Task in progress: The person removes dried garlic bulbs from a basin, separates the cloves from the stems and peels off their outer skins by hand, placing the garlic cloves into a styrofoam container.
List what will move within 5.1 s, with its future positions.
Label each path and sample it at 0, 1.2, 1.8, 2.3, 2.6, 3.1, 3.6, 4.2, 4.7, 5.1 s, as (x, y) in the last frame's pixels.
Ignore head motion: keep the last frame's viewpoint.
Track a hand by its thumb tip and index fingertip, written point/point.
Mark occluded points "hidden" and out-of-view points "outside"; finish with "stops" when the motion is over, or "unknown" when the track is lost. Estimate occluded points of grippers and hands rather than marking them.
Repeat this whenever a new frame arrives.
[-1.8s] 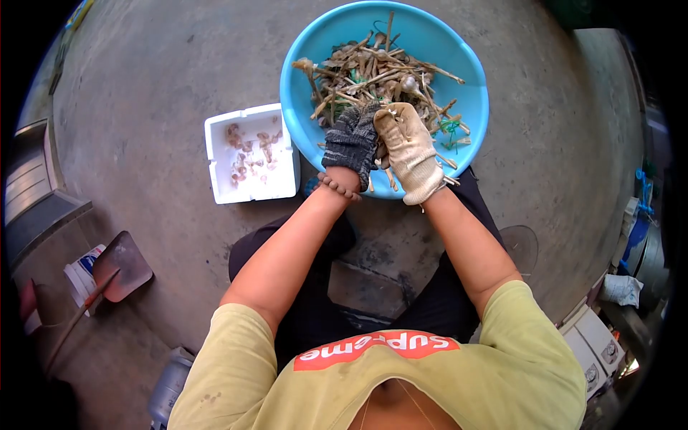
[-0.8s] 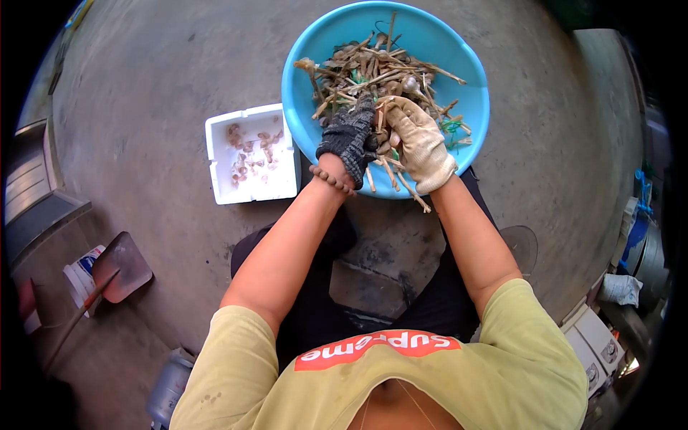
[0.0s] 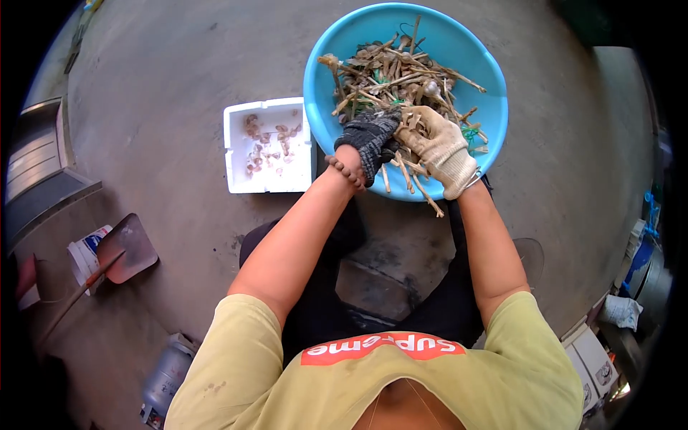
garlic bulb with loose cloves: (400, 116) (401, 123) (407, 125) (397, 118) (382, 127) (385, 118) (392, 126) (412, 129) hidden hidden
left hand: (388, 142)/(400, 116) (393, 136)/(395, 117) (397, 143)/(404, 123) (398, 136)/(398, 122) (385, 104)/(395, 95) (398, 116)/(403, 100) (387, 118)/(395, 122) (359, 111)/(366, 113) (298, 127)/(286, 127) (312, 98)/(298, 87)
right hand: (401, 131)/(403, 118) (395, 139)/(401, 133) (399, 140)/(402, 132) (396, 120)/(400, 114) (430, 106)/(426, 111) (397, 124)/(395, 118) (384, 133)/(381, 129) (414, 103)/(403, 107) (263, 120)/(257, 128) (347, 74)/(346, 64)

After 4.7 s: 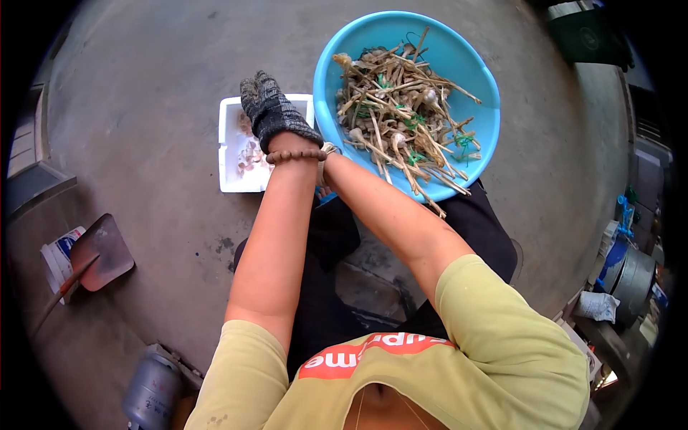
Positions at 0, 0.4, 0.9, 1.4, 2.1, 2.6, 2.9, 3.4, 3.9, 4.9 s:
dried garlic bulb: hidden hidden hidden hidden (383, 145) (359, 135) (365, 114) (390, 117) (434, 137) (426, 132)
dry garlic stalk: hidden hidden hidden hidden hidden hidden (413, 129) (449, 118) (491, 127) (470, 109)
left hand: (304, 124)/(289, 124) (336, 93)/(318, 81) (439, 179)/(432, 165) (394, 105)/(400, 102) (333, 83)/(337, 81) (318, 84)/(329, 86) (352, 91)/(356, 94) (395, 112)/(397, 114) (442, 146)/(432, 127) (425, 156)/(430, 132)
right hand: (277, 111)/(267, 121) (389, 74)/(377, 65) (477, 111)/(444, 104) (462, 88)/(448, 94) (356, 211)/(357, 205) (384, 159)/(385, 151) (442, 142)/(431, 139) (524, 132)/(477, 119) (460, 121)/(448, 123) (452, 109)/(439, 114)

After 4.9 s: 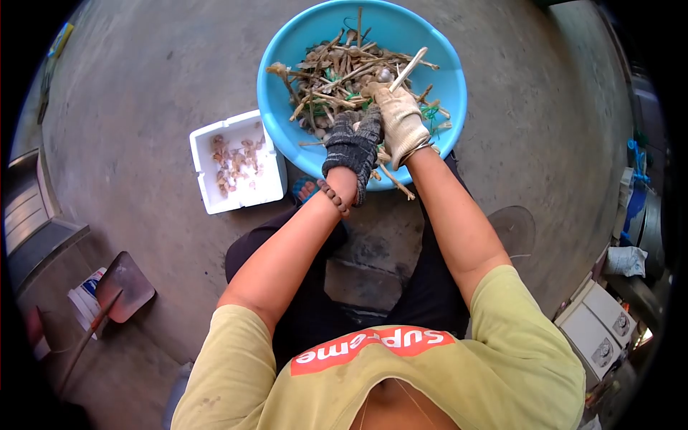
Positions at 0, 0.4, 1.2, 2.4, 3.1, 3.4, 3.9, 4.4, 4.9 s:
dried garlic bulb: (363, 116) (344, 115) (354, 114) (364, 120) (371, 142) (340, 124) (340, 116) (355, 115) (360, 115)
dry garlic stalk: (401, 77) (400, 104) (413, 100) (395, 66) (372, 77) (408, 60) hidden hidden hidden
left hand: (367, 141)/(365, 115) (368, 115)/(347, 104) (338, 127)/(344, 102) (369, 146)/(356, 112) (384, 147)/(391, 143) (321, 96)/(340, 104) (342, 114)/(339, 105) (351, 117)/(349, 104) (347, 124)/(354, 103)
right hand: (375, 85)/(366, 94) (370, 93)/(352, 101) (356, 89)/(350, 102) (390, 76)/(368, 84) (381, 83)/(366, 99) (404, 77)/(404, 75) (336, 133)/(341, 102) (351, 124)/(356, 107) (346, 127)/(352, 111)

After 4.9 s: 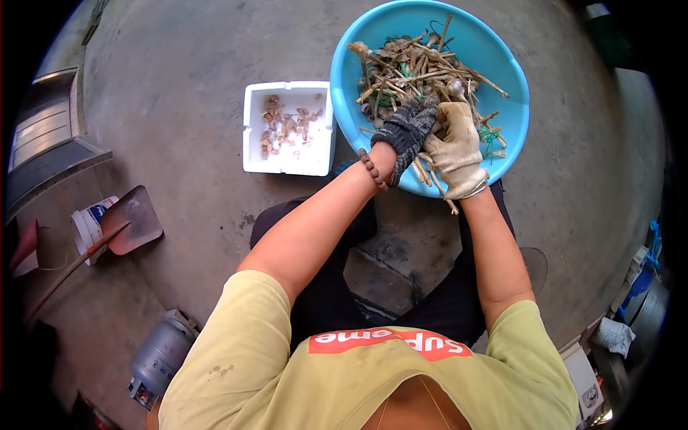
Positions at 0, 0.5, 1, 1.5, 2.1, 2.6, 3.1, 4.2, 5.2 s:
dried garlic bulb: (436, 120) (426, 125) (423, 125) (412, 110) (420, 123) (422, 119) (419, 109) (420, 113) (427, 117)
left hand: (423, 125)/(435, 107) (426, 130)/(426, 118) (418, 129)/(419, 114) (405, 99)/(412, 98) (417, 138)/(427, 117) (422, 125)/(429, 110) (424, 111)/(422, 100) (414, 124)/(417, 97) (415, 123)/(427, 109)
right hand: (426, 129)/(436, 116) (423, 133)/(430, 124) (420, 131)/(426, 125) (419, 123)/(425, 114) (421, 131)/(430, 126) (419, 120)/(427, 109) (460, 100)/(450, 106) (427, 121)/(434, 120) (424, 126)/(433, 118)

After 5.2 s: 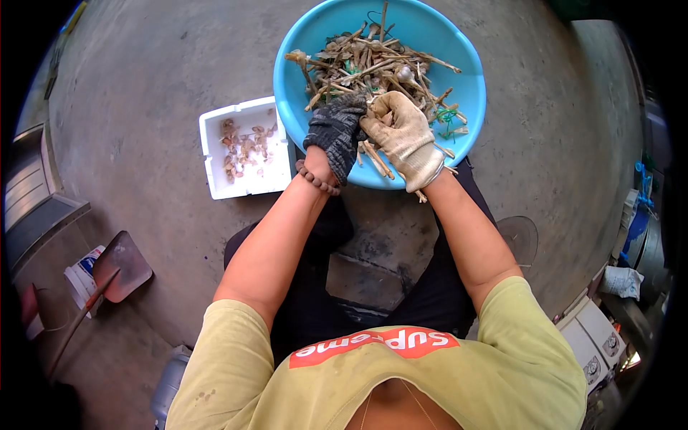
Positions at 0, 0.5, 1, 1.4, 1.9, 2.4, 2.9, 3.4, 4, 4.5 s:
left hand: (359, 120)/(368, 103) (355, 124)/(366, 105) (361, 119)/(360, 98) (365, 122)/(369, 105) (360, 127)/(370, 106) (363, 130)/(370, 108) (357, 123)/(363, 109) (367, 113)/(366, 102) (370, 128)/(377, 113) (372, 131)/(376, 121)
right hand: (365, 123)/(374, 112) (365, 125)/(371, 111) (377, 103)/(381, 90) (371, 107)/(369, 97) (376, 121)/(375, 101) (369, 123)/(373, 108) (369, 108)/(372, 103) (375, 104)/(373, 104) (374, 107)/(374, 105) (366, 118)/(370, 114)

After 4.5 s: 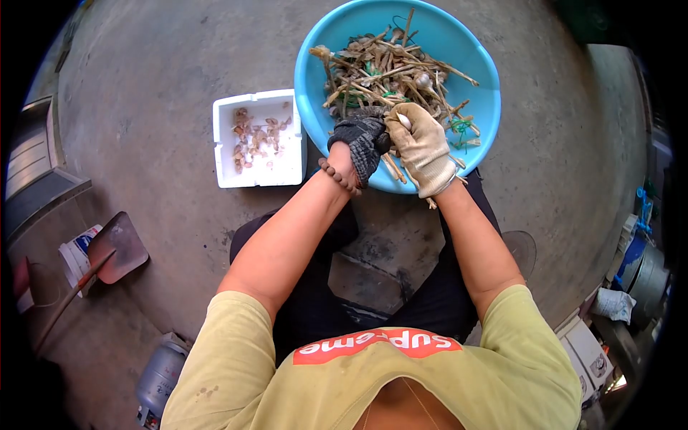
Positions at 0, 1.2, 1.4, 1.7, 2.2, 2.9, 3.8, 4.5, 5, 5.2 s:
dried garlic bulb: (388, 121) (368, 106) (317, 96) (288, 100) (241, 111) hidden hidden hidden hidden hidden
garlic bulb with long stalk: hidden hidden hidden (377, 133) (377, 133) (377, 133) (355, 127) (394, 131) (404, 134) (395, 129)
left hand: (394, 134)/(397, 124) (367, 106)/(371, 98) (308, 91)/(309, 78) (226, 106)/(224, 91) (235, 100)/(244, 92) (253, 140)/(247, 133) (296, 92)/(310, 87) (405, 145)/(403, 126) (416, 154)/(412, 132) (409, 142)/(403, 127)
right hand: (390, 121)/(394, 117) (404, 97)/(393, 92) (371, 100)/(363, 97) (280, 141)/(284, 138) (245, 124)/(254, 103) (392, 102)/(401, 97) (414, 148)/(409, 147) (413, 103)/(394, 96) (407, 115)/(405, 115) (387, 131)/(388, 112)

